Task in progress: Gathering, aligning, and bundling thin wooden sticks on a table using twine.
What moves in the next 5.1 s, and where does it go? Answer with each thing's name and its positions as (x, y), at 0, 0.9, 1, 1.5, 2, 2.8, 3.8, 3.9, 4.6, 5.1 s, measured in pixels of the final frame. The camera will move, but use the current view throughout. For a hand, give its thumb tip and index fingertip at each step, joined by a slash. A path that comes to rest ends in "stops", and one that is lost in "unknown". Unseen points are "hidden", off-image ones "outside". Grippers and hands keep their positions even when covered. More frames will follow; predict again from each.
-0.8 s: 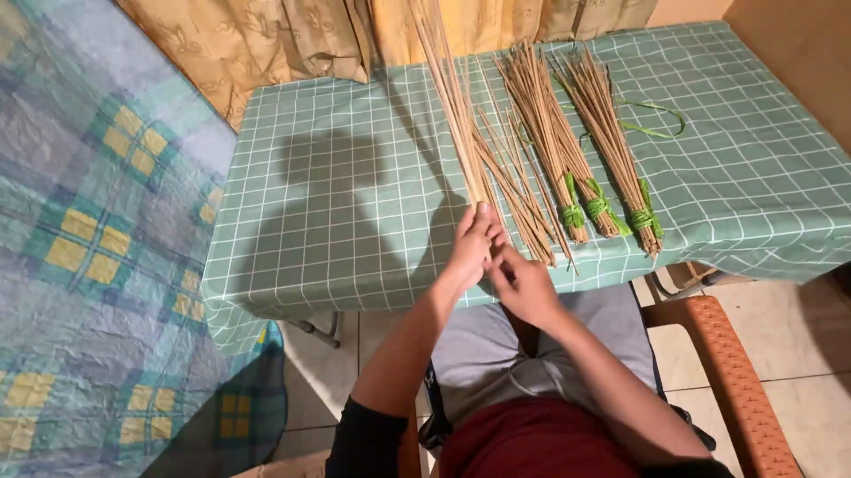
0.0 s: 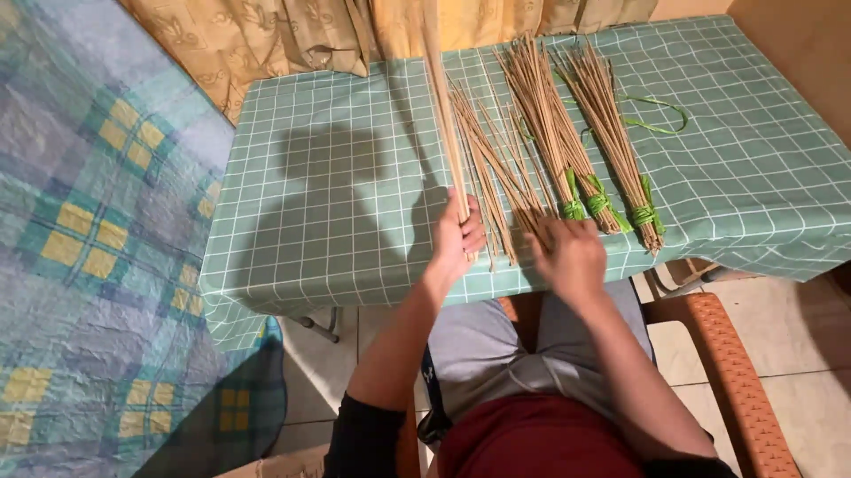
untied bundle of thin wooden sticks: (445, 119) (449, 113) (450, 114) (468, 120) (453, 129) (447, 128) (461, 127) (450, 122) (413, 126) (414, 121)
small bunch of thin wooden sticks: (503, 170) (546, 139) (552, 140) (434, 137) hidden hidden hidden hidden hidden hidden
left hand: (446, 190)/(473, 206) (451, 194)/(475, 212) (453, 195)/(477, 213) (493, 201)/(495, 219) (496, 209)/(483, 215) (484, 198)/(479, 211) (458, 194)/(489, 218) (448, 191)/(480, 213) (425, 185)/(453, 208) (428, 185)/(454, 208)
right hand: (527, 239)/(539, 227) (585, 217)/(579, 217) (582, 212)/(573, 216) (503, 247)/(496, 251) (498, 255)/(491, 253) (481, 266)/(488, 263) (484, 276)/(500, 266) (487, 271)/(497, 266) (508, 240)/(521, 231) (538, 232)/(538, 231)

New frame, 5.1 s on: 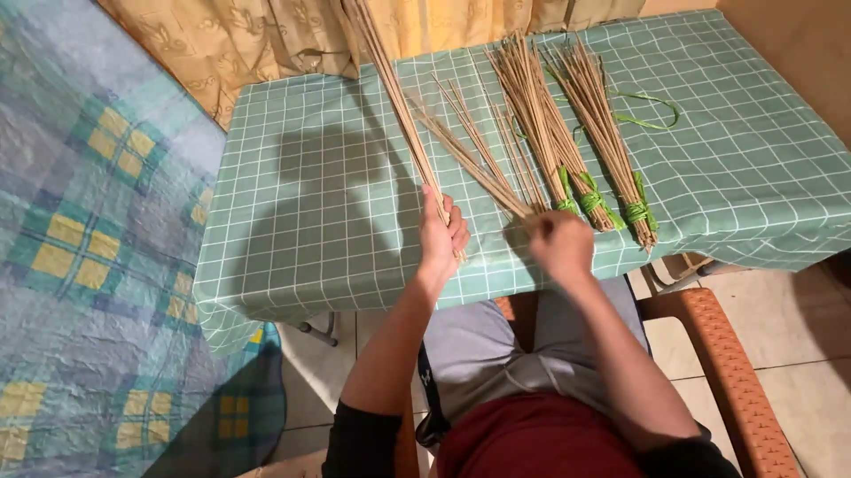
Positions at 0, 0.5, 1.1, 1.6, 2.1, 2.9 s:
untied bundle of thin wooden sticks: (406, 122) (421, 119) (434, 123) (455, 130) (430, 133) (456, 132)
small bunch of thin wooden sticks: (468, 162) (537, 137) (531, 141) hidden hidden hidden
left hand: (421, 187)/(449, 209) (432, 191)/(458, 213) (439, 193)/(469, 213) (483, 194)/(483, 216) (416, 187)/(459, 217) (458, 192)/(483, 222)
right hand: (534, 231)/(534, 230) (569, 207)/(561, 207) (552, 215)/(543, 217) (486, 265)/(479, 268) (471, 293)/(476, 278) (484, 289)/(501, 270)

